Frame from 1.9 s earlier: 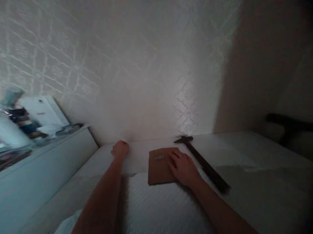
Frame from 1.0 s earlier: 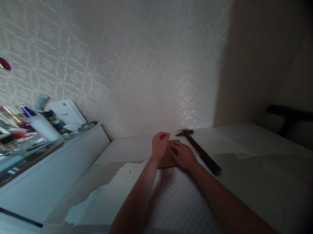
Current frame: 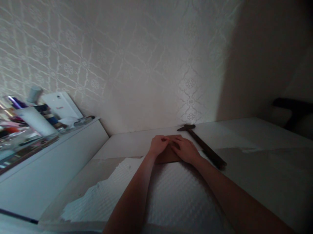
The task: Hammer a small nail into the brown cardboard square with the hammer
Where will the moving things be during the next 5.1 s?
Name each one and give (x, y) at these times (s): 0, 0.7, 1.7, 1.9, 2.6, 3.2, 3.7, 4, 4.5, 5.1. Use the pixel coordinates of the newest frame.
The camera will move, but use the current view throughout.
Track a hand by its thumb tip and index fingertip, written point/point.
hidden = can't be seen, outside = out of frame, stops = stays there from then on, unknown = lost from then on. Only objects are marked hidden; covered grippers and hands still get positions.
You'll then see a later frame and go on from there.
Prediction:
dark-handled hammer: (201, 144) (201, 144) (197, 133) (196, 132) (184, 136) stops
left hand: (167, 141)/(170, 141) (167, 142)/(170, 141) (162, 133)/(169, 138) stops
right hand: (172, 147)/(171, 141) (172, 147)/(171, 141) (200, 136)/(200, 130) (196, 133)/(194, 128) (190, 141)/(183, 136) stops

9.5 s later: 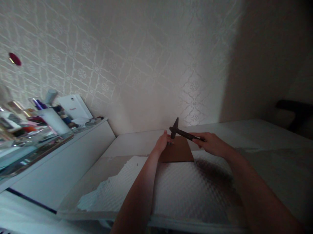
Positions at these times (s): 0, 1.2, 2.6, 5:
dark-handled hammer: (188, 135) (187, 137) (188, 133) (295, 140)

